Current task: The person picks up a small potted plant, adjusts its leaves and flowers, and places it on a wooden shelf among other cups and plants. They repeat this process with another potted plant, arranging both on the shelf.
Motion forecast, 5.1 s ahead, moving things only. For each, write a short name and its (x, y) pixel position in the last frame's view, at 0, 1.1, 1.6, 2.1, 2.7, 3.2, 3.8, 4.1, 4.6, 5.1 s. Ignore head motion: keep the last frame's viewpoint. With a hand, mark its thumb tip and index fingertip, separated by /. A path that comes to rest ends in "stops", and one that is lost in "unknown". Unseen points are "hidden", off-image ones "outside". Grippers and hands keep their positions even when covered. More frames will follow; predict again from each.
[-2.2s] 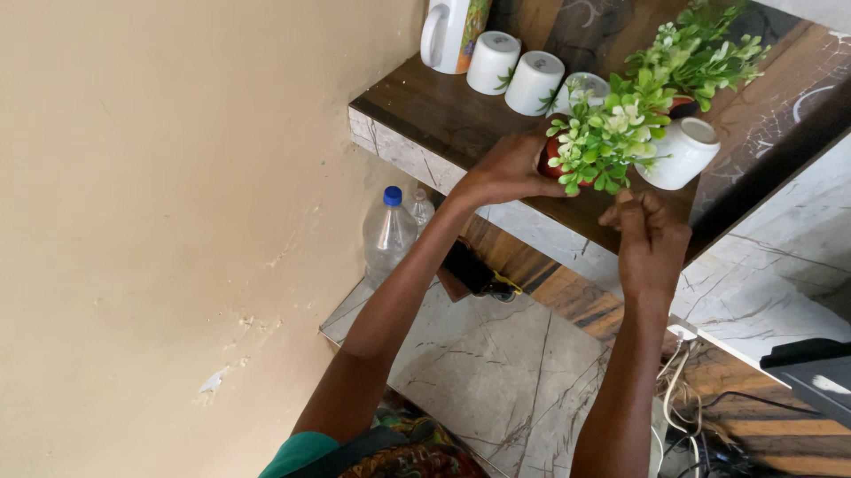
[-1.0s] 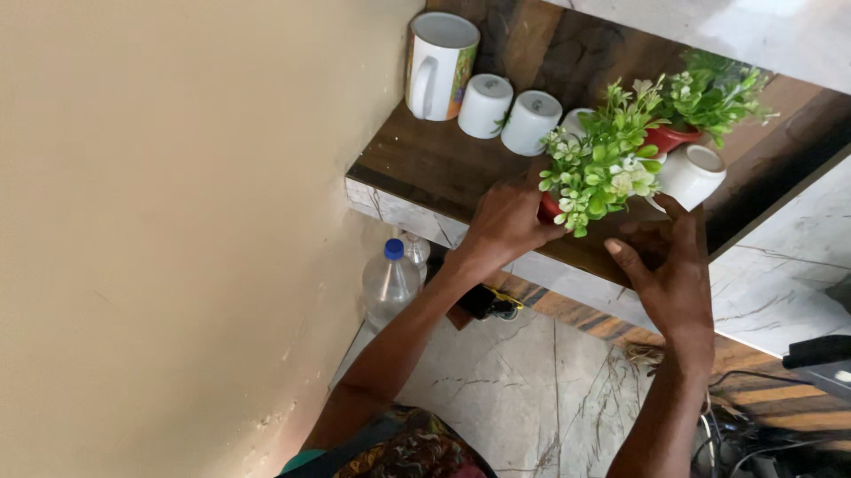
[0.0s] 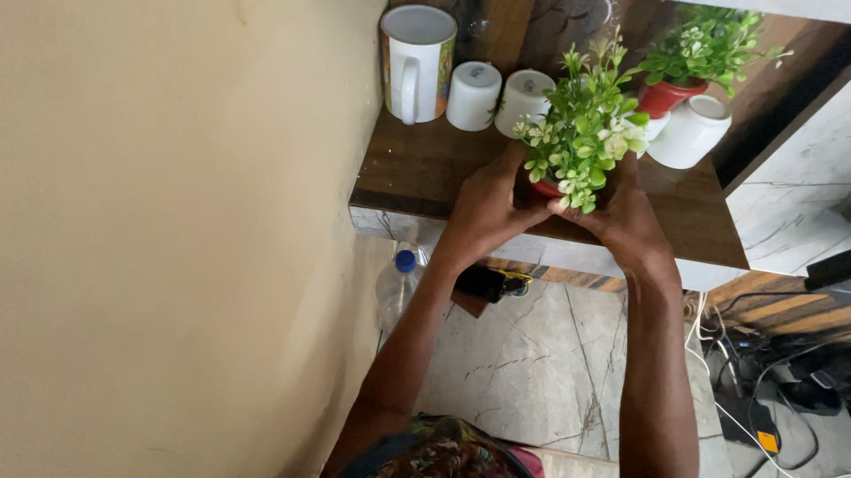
artificial plant with white flowers in red pot: (577, 143) (592, 133) (581, 144) (570, 145) (549, 127) (550, 133) (535, 313) (527, 313) (585, 295) (585, 294)
left hand: (561, 206)/(538, 143) (596, 184)/(583, 146) (606, 193)/(590, 160) (583, 180)/(582, 155) (557, 161)/(556, 134) (553, 161)/(553, 142) (540, 351)/(520, 293) (518, 352)/(515, 325) (582, 341)/(546, 266) (629, 385)/(642, 373)
right hand: (550, 206)/(608, 134) (558, 190)/(601, 146) (552, 197)/(620, 139) (541, 222)/(593, 145) (553, 206)/(583, 160) (568, 207)/(566, 181) (530, 363)/(567, 323) (533, 367)/(558, 327) (592, 350)/(581, 316) (615, 345)/(592, 302)

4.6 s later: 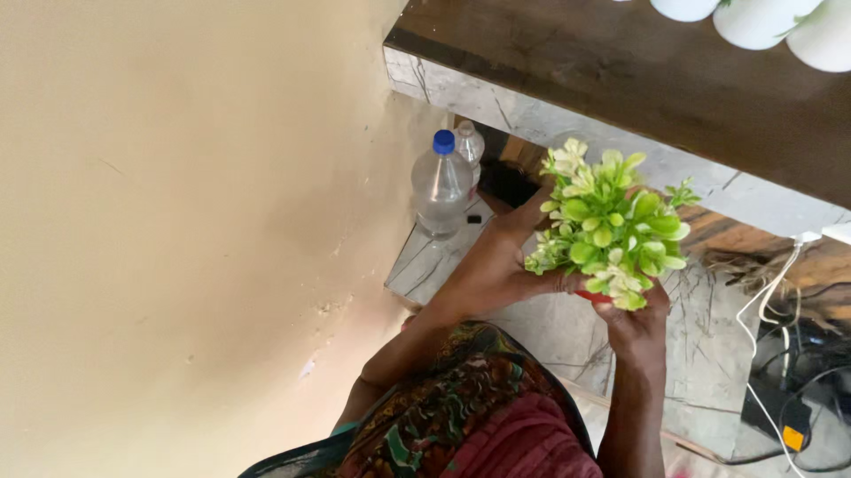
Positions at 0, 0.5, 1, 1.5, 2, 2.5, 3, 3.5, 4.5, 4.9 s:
artificial plant with white flowers in red pot: (612, 232) (613, 232) (607, 243) (593, 224) (596, 216) (623, 211) (598, 214) (612, 192) outside outside
left hand: (583, 281)/(572, 184) (621, 343)/(640, 335) (636, 294)/(654, 275) (619, 260)/(642, 236) (602, 252)/(639, 212) (588, 263)/(580, 203) (605, 254)/(591, 214) (614, 282)/(595, 161) (598, 53)/outside (571, 27)/outside
right hand: (599, 296)/(602, 257) (630, 299)/(624, 245) (639, 309)/(619, 253) (641, 282)/(600, 236) (651, 277)/(586, 244) (672, 261)/(602, 234) (629, 280)/(591, 248) (619, 256)/(609, 231) (684, 135)/(746, 78) (683, 143)/(732, 80)

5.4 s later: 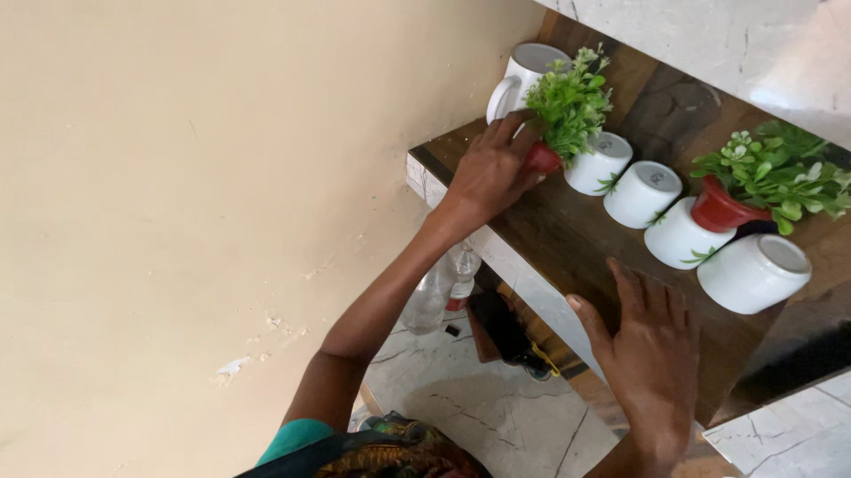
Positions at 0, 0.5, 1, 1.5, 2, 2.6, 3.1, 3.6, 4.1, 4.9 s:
artificial plant with white flowers in red pot: (564, 117) (550, 93) (591, 79) (587, 82) (592, 89) (591, 85) (591, 71) stops
left hand: (541, 177)/(545, 122) (519, 152)/(526, 130) (576, 93)/(585, 68) (563, 90)/(575, 68) (594, 54)/(590, 37) (603, 47)/(590, 8) (591, 92)/(576, 36) (553, 130)/(563, 111) (564, 158)/(539, 86) (572, 149)/(548, 124)

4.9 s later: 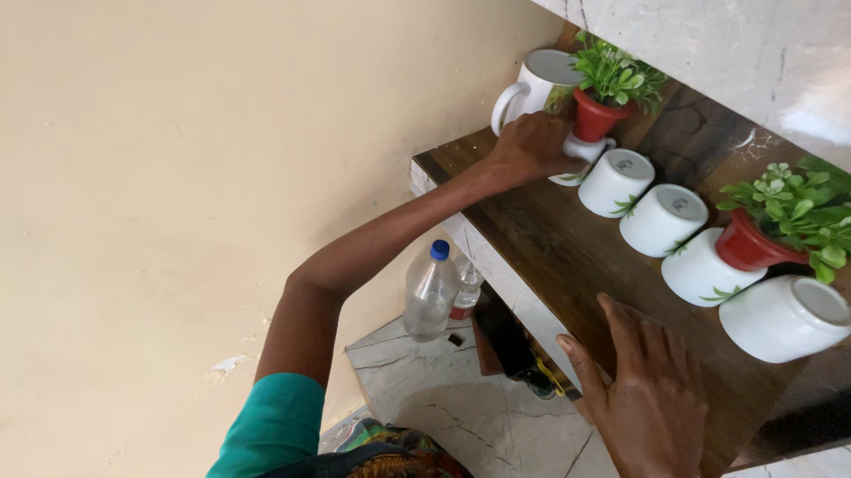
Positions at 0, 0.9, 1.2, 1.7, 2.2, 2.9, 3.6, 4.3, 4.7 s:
artificial plant with white flowers in red pot: (609, 89) (625, 89) (619, 93) (602, 97) (603, 98) (578, 64) (608, 95) stops
small white cup with leaf print: (580, 159) (567, 173) stops
left hand: (582, 169)/(559, 141) (619, 127)/(617, 55) (606, 125)/(604, 63) (577, 121)/(586, 99) (579, 119)/(590, 88) (665, 79)/(686, 63) (594, 35)/(591, 6) (614, 48)/(625, 42) (628, 46)/(635, 32)

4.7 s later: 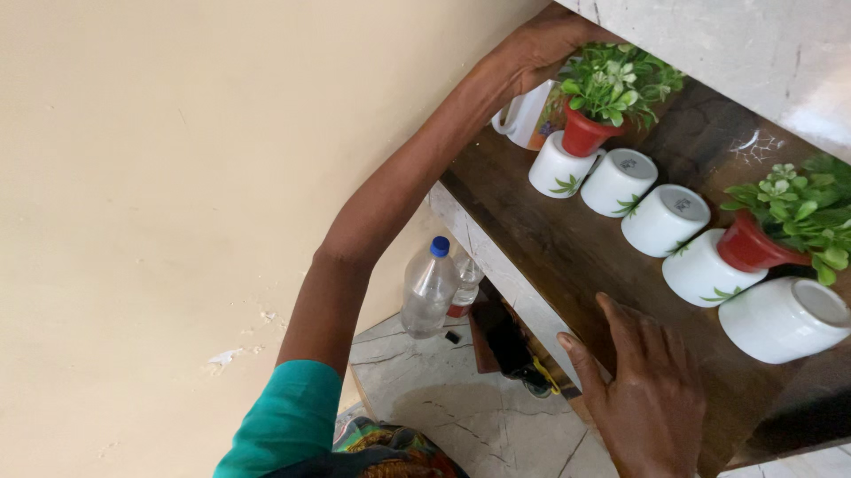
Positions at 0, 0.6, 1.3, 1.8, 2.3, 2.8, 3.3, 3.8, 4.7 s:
artificial plant with white flowers in red pot: (605, 96) (607, 98) (608, 98) (610, 95) (587, 97) stops
artificial plant with pink bud in red pot: (779, 220) (779, 220) (779, 220) (779, 220) (779, 220) (779, 220) (779, 220) (779, 220) (730, 206)
left hand: (622, 41)/(629, 26) (618, 45)/(625, 39) (625, 43)/(631, 35) (615, 42)/(619, 39) (559, 110)/(577, 80) (607, 247)/(617, 229) (601, 257)/(608, 236) (602, 264)/(618, 234) (561, 275)/(579, 238)
right hand: (567, 340)/(610, 304) (566, 343)/(609, 304) (568, 342)/(611, 303) (568, 342)/(612, 303) (573, 346)/(614, 304) (570, 341)/(612, 305) (575, 349)/(614, 308) (589, 352)/(632, 323) (750, 273)/(818, 260)

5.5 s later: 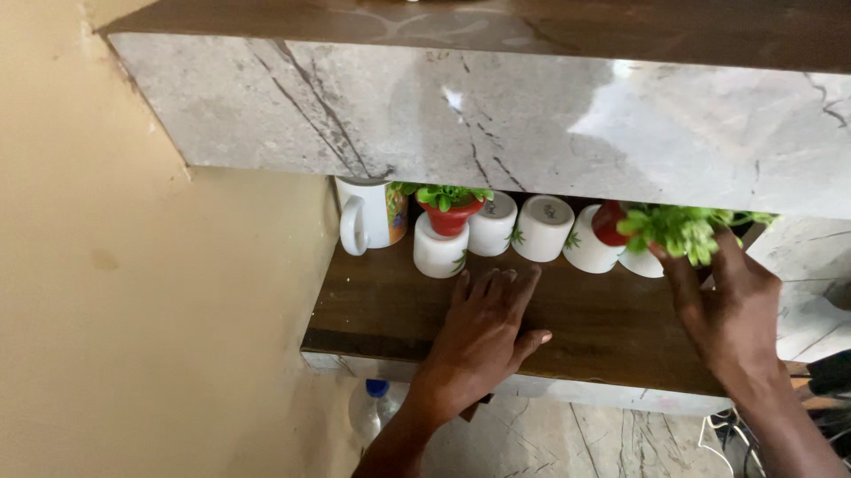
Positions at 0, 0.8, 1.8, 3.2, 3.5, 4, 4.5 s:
artificial plant with pink bud in red pot: (662, 228) (571, 302) (579, 348) (474, 260) (493, 257) (506, 272) (495, 269)
left hand: (547, 336)/(529, 268) (549, 342)/(528, 280) (556, 371)/(546, 295) (473, 302)/(437, 254) (487, 300)/(457, 252) (495, 300)/(465, 252) (485, 300)/(451, 249)
right hand: (671, 255)/(687, 237) (640, 320)/(623, 294) (491, 289)/(462, 271) (535, 218)/(508, 192) (548, 225)/(524, 193) (552, 190)/(549, 179) (530, 243)/(521, 219)

